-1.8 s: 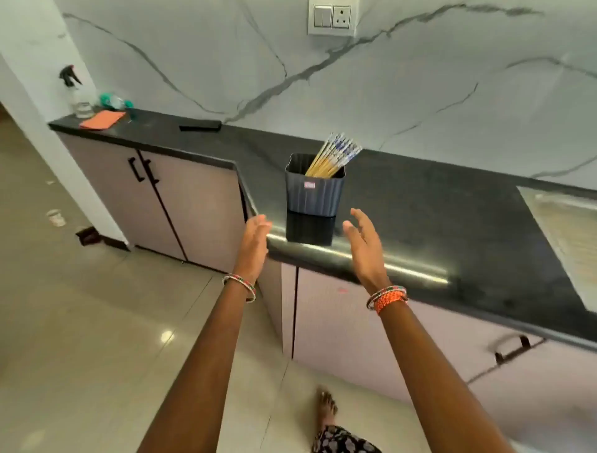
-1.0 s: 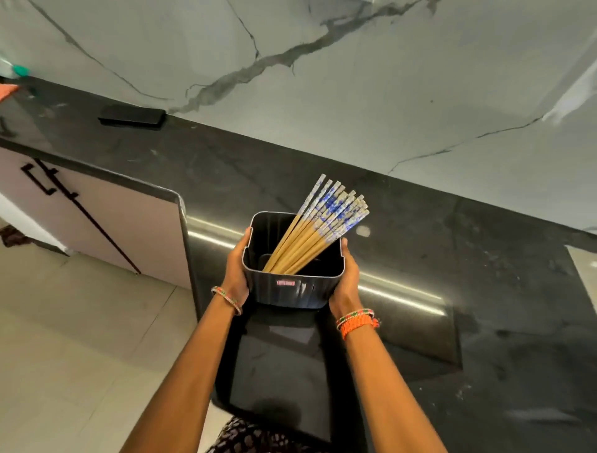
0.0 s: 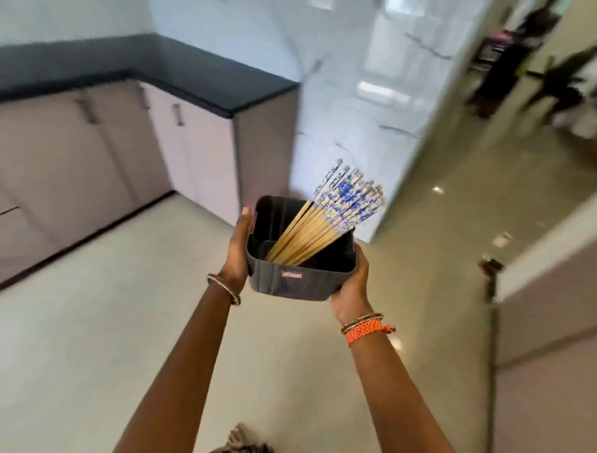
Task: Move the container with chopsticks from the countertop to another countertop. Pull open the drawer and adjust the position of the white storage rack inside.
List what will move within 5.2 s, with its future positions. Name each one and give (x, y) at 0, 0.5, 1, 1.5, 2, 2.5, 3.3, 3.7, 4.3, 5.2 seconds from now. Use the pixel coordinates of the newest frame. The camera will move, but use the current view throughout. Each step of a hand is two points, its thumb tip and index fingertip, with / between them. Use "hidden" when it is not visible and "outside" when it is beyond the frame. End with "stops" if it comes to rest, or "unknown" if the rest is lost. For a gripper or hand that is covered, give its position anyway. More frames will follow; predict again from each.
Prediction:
dark ribbed plastic container: (298, 254) outside outside outside outside outside stops
left hand: (250, 211)/(282, 213) outside outside outside outside outside outside outside outside outside
right hand: (349, 240)/(325, 237) (15, 167)/outside outside outside outside outside outside outside outside outside

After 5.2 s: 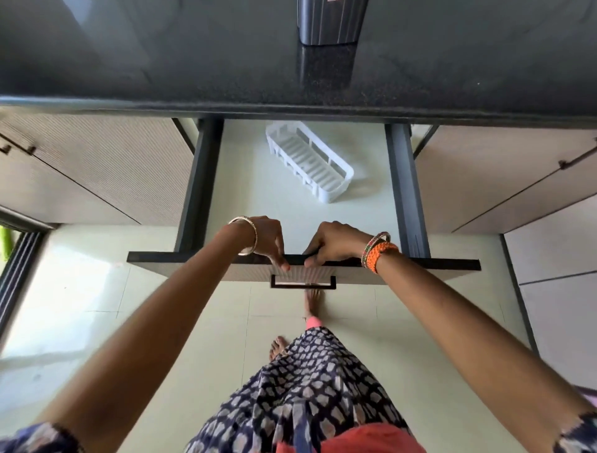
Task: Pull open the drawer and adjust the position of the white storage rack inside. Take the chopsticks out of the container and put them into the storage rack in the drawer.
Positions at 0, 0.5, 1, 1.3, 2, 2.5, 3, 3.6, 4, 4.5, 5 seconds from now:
kitchen drawer with black handle: (304, 201) (302, 221) (306, 233) stops
white slotted storage rack: (310, 161) (310, 161) (308, 186) (309, 191) (307, 250) stops
bunch of blue-topped wooden chopsticks: hidden hidden hidden hidden hidden hidden hidden outside outside outside (340, 218)
left hand: (290, 272)/(280, 262) (289, 318)/(281, 310) (275, 206)/(293, 185) (288, 211)/(291, 214) (284, 272)/(293, 270) (293, 98)/(301, 99) outside outside outside (324, 12)/(313, 23) (270, 222)/(274, 209)
right hand: (305, 266)/(301, 256) (306, 311)/(307, 306) (303, 231)/(314, 220) (345, 230)/(328, 221) (348, 275)/(328, 267) (370, 73)/(360, 71) outside outside outside outside (315, 219)/(329, 219)

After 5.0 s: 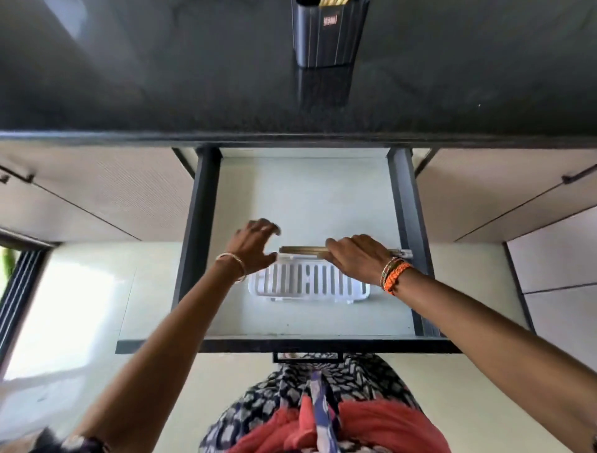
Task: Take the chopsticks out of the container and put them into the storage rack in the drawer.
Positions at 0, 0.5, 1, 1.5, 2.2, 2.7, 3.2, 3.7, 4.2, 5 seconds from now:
bunch of blue-topped wooden chopsticks: (343, 251) (309, 275) (305, 287) stops
left hand: (273, 253)/(276, 238) (254, 274)/(255, 283) (254, 274)/(255, 286) (255, 275)/(258, 283) (255, 273)/(255, 279) (252, 267)/(249, 265) (296, 71)/(312, 63) (318, 13)/(319, 5) (312, 9)/(320, 6) outside
right hand: (318, 251)/(332, 249) (306, 278)/(300, 270) (313, 283)/(306, 283) (333, 284)/(318, 283) (331, 281)/(316, 279) (323, 266)/(311, 269) (375, 59)/(362, 60) outside outside outside

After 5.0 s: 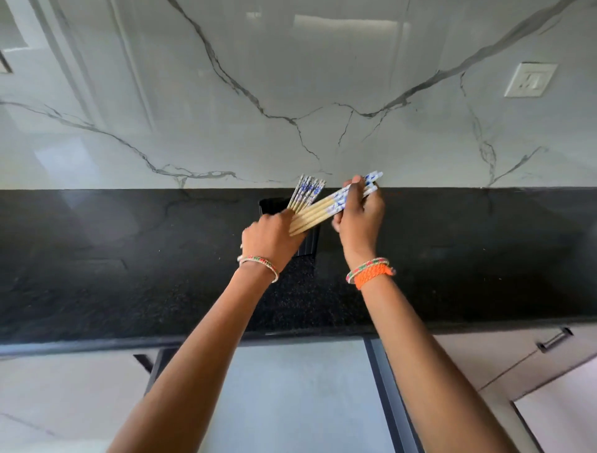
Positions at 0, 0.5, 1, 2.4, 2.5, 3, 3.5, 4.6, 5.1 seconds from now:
bunch of blue-topped wooden chopsticks: (317, 213) (271, 344) outside outside outside outside hidden hidden hidden
left hand: (302, 228)/(291, 221) (267, 338)/(256, 352) outside outside outside outside (253, 276)/(256, 254) (267, 226)/(278, 224) (291, 230)/(283, 207)
right hand: (356, 178)/(345, 192) (332, 313)/(316, 316) outside outside outside outside (317, 257)/(311, 255) (320, 186)/(325, 196) (348, 183)/(344, 192)

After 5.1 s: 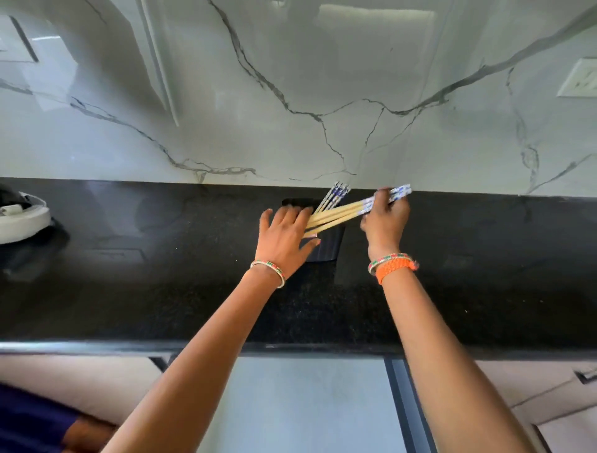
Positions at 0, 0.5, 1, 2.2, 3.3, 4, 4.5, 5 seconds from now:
bunch of blue-topped wooden chopsticks: (343, 213) outside outside outside hidden hidden hidden hidden
bunch of blue-topped wooden chopsticks: (330, 199) (330, 199) (330, 199) (330, 199) (330, 199) (325, 210) (336, 203) (322, 314)
left hand: (314, 238)/(307, 213) outside outside outside (239, 386)/(250, 356) (285, 237)/(294, 220) (289, 233)/(295, 206) (303, 322)/(290, 332)
right hand: (380, 191)/(377, 201) outside outside outside (319, 364)/(310, 362) (331, 192)/(342, 204) (359, 175)/(361, 182) (378, 292)/(375, 291)

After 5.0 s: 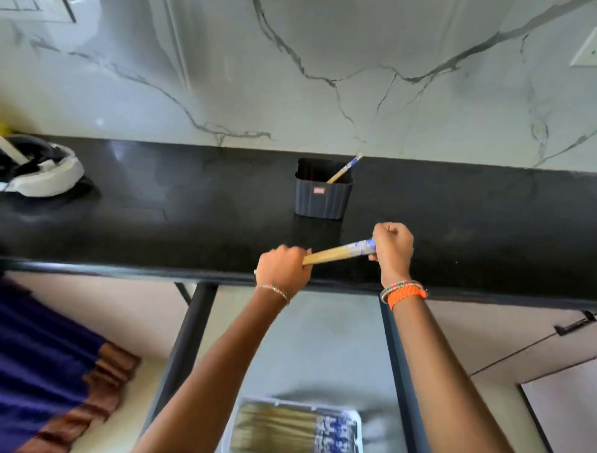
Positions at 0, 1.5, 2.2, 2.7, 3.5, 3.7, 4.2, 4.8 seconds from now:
bunch of blue-topped wooden chopsticks: (326, 255) (288, 424) (283, 425) hidden hidden hidden hidden hidden
pair of blue-topped wooden chopsticks: (341, 172) (341, 172) (341, 172) (341, 172) (338, 173) (342, 167) (338, 237) (293, 418)
left hand: (310, 251)/(299, 261) (231, 420)/(235, 434) (232, 419)/(236, 427) (273, 247)/(282, 238) (300, 187)/(311, 170) (311, 186)/(316, 157) (326, 238)/(317, 238) (228, 417)/(231, 402)
right hand: (376, 230)/(373, 230) (311, 439)/(302, 444) (299, 439)/(288, 443) (333, 242)/(324, 242) (354, 147)/(358, 157) (361, 128)/(368, 145) (381, 207)/(383, 228) (313, 434)/(289, 421)

